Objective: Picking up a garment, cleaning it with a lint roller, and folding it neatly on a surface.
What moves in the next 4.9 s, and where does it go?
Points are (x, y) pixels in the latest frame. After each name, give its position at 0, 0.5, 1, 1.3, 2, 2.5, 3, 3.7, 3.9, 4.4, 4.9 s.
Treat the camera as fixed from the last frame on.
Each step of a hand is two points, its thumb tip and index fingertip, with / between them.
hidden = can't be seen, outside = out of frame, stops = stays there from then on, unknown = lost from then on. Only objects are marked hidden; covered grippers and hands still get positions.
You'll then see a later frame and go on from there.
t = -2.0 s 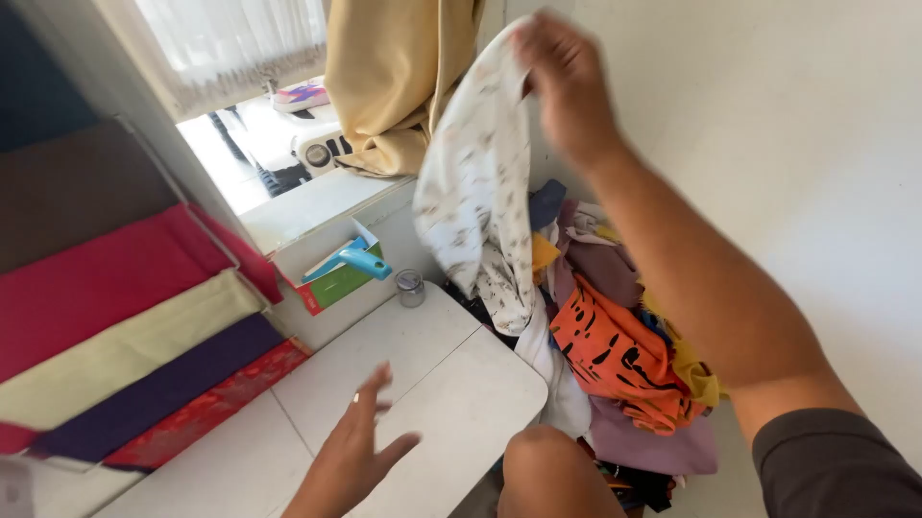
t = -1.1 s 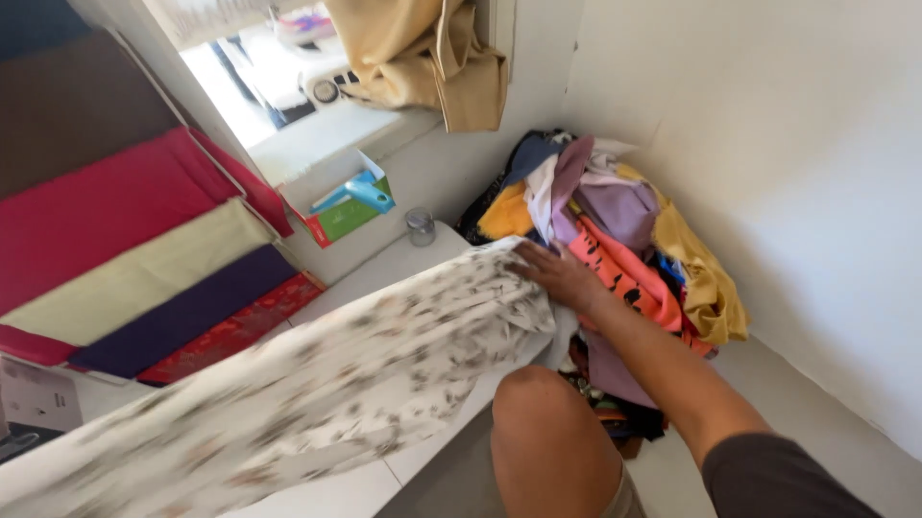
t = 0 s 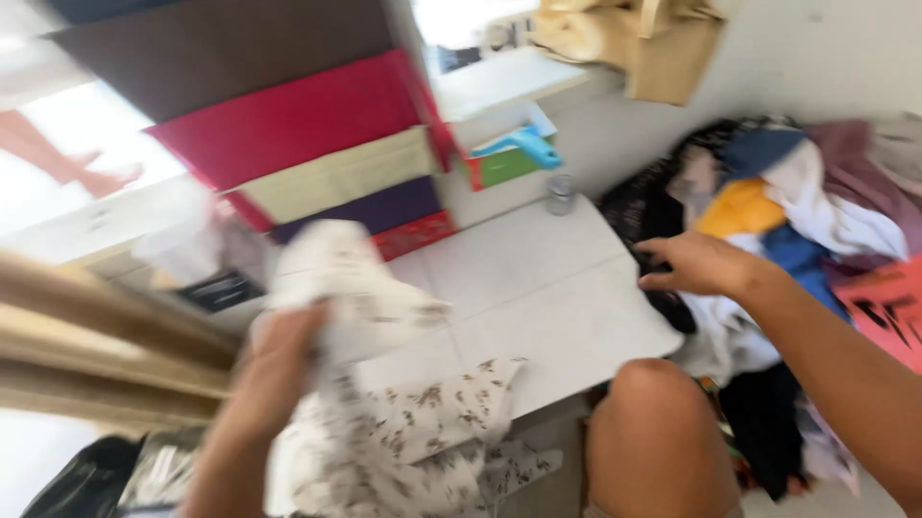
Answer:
white floral-print garment: (382, 410) (402, 428) (414, 389) (427, 343) (435, 334) (423, 334) (424, 360) (422, 363) (411, 372) (418, 350) (398, 356)
left hand: (308, 337)/(326, 329) (398, 358)/(392, 348) (329, 312)/(352, 290) (296, 320)/(311, 294) (300, 332)/(285, 331) (248, 324)/(229, 359) (374, 346)/(364, 336) (273, 383)/(260, 394) (220, 397)/(214, 409) (239, 350)/(201, 369) (151, 343)/(153, 359)
right hand: (643, 289)/(641, 254) (440, 321)/(433, 298) (489, 274)/(486, 266) (525, 207)/(528, 199) (580, 149)/(587, 145) (571, 179)/(577, 173) (470, 316)/(454, 230) (536, 227)/(525, 217) (549, 221)/(538, 210) (573, 184)/(573, 173) (540, 234)/(527, 214)

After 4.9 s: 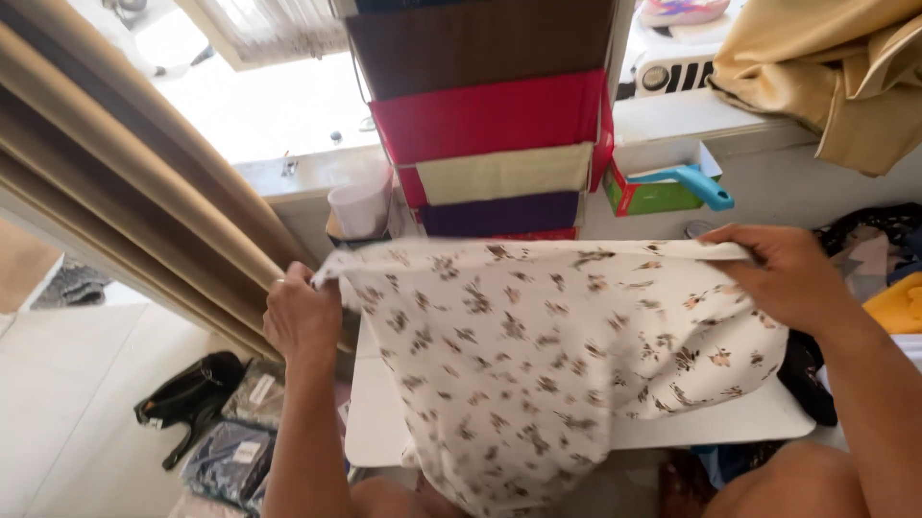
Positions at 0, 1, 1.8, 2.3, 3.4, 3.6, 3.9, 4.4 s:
white floral-print garment: (533, 345) (541, 403) (545, 399) (532, 394) (513, 384) (512, 385) (515, 380) (527, 397)
left hand: (331, 272)/(325, 286) (486, 336)/(510, 314) (534, 323)/(536, 336) (524, 284)/(529, 294) (497, 292)/(499, 280) (498, 293)/(499, 283) (493, 275)/(499, 288) (553, 307)/(568, 309)
right hand: (709, 268)/(695, 246) (570, 312)/(574, 305) (565, 316)/(551, 272) (587, 319)/(566, 252) (608, 286)/(605, 281) (615, 272)/(615, 276) (602, 295)/(593, 296) (572, 298)/(573, 289)

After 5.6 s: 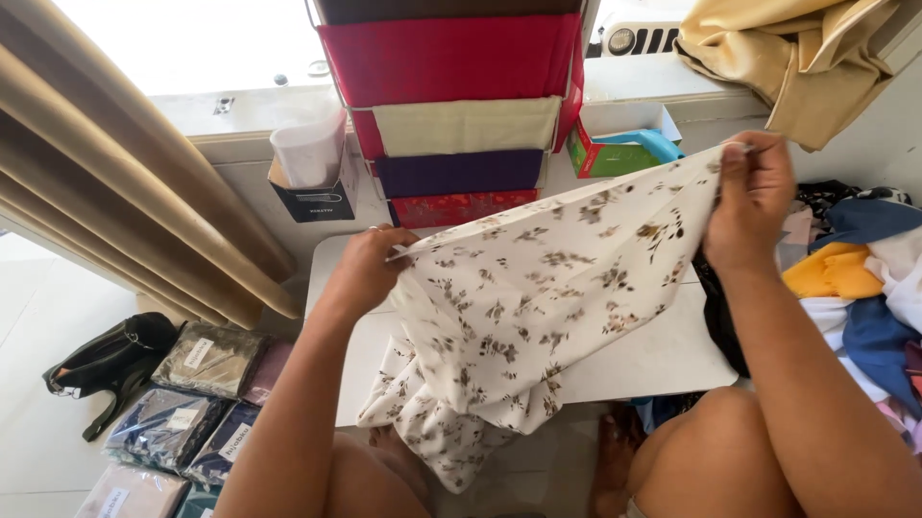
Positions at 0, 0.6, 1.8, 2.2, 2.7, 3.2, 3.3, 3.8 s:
white floral-print garment: (526, 302) (531, 333) (484, 340) (495, 357) (462, 338) (449, 354) (454, 348) (463, 354)
left hand: (404, 260)/(419, 249) (338, 313)/(333, 296) (300, 255)/(282, 232) (519, 246)/(504, 214) (454, 221)/(441, 243) (416, 208)/(420, 224) (424, 211)/(429, 225) (434, 237)/(449, 233)
right hand: (733, 145)/(733, 149) (800, 161)/(808, 164) (684, 193)/(688, 192) (492, 224)/(490, 227) (492, 269)/(487, 256) (483, 330)/(478, 343) (473, 311)/(477, 293) (459, 288)/(452, 273)

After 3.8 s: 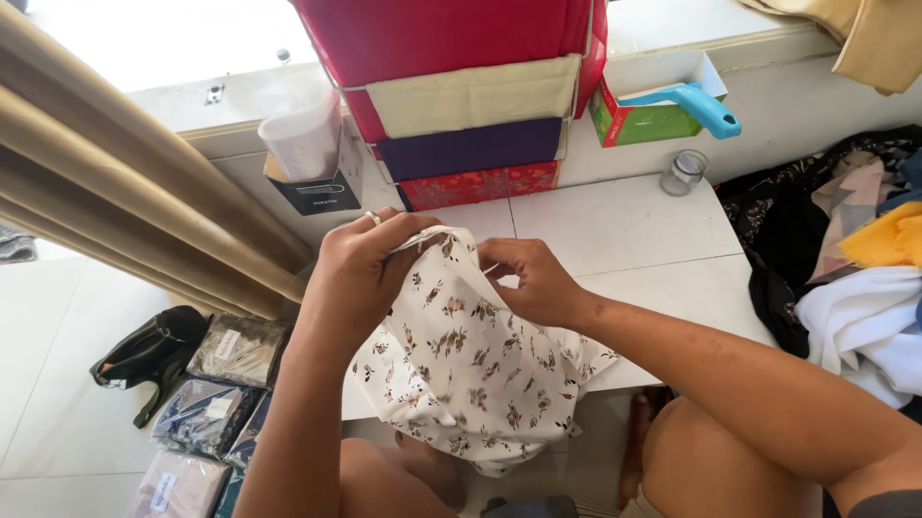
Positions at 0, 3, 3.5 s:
white floral-print garment: (473, 360) hidden (483, 329)
right hand: (468, 283)/(459, 267) (758, 260)/(765, 231) (477, 349)/(490, 275)

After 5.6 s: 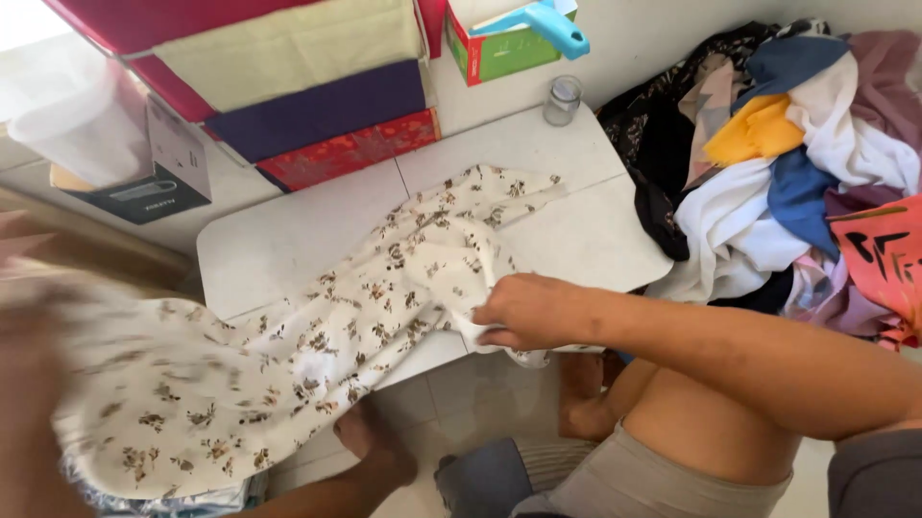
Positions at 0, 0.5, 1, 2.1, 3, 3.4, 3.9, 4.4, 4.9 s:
white floral-print garment: (346, 324) (415, 280) (421, 270) (435, 265) (418, 305) (410, 298) stops
left hand: (42, 256)/(64, 220) (458, 278)/(469, 268) (424, 263)/(425, 266) (446, 224)/(444, 217) (455, 229)/(454, 252) (454, 220)/(438, 188) (438, 216)/(413, 209) (445, 228)/(421, 211) (443, 226)/(429, 215)
right hand: (481, 344)/(497, 327) (462, 259)/(459, 265) (512, 221)/(506, 219) (529, 147)/(509, 135) (460, 214)/(451, 184) (452, 203)/(459, 183) (464, 193)/(461, 180) (460, 190)/(465, 178) (457, 200)/(457, 173)

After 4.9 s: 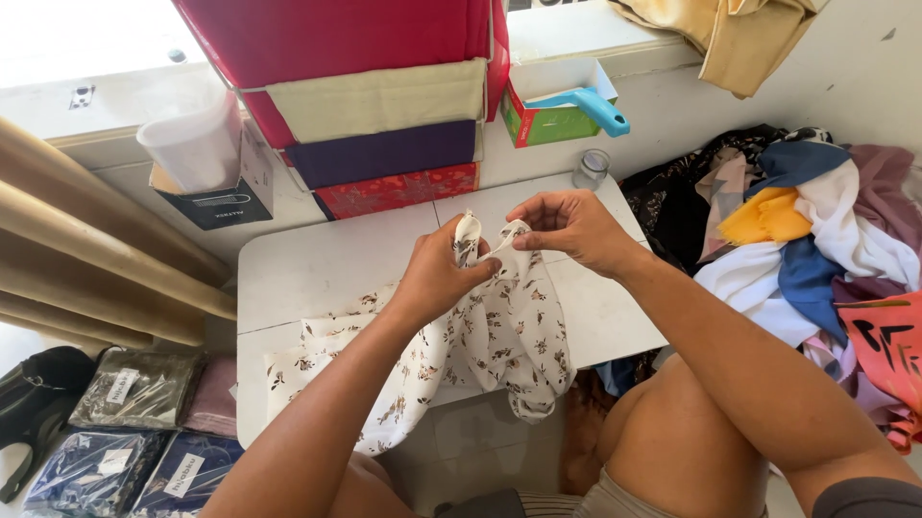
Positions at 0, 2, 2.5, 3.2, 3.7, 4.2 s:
white floral-print garment: (454, 334) (451, 303) (471, 339) (465, 373) stops
left hand: (492, 269)/(481, 258) outside (167, 238)/(175, 249) (451, 277)/(453, 280) (459, 279)/(464, 284) (461, 275)/(461, 282)

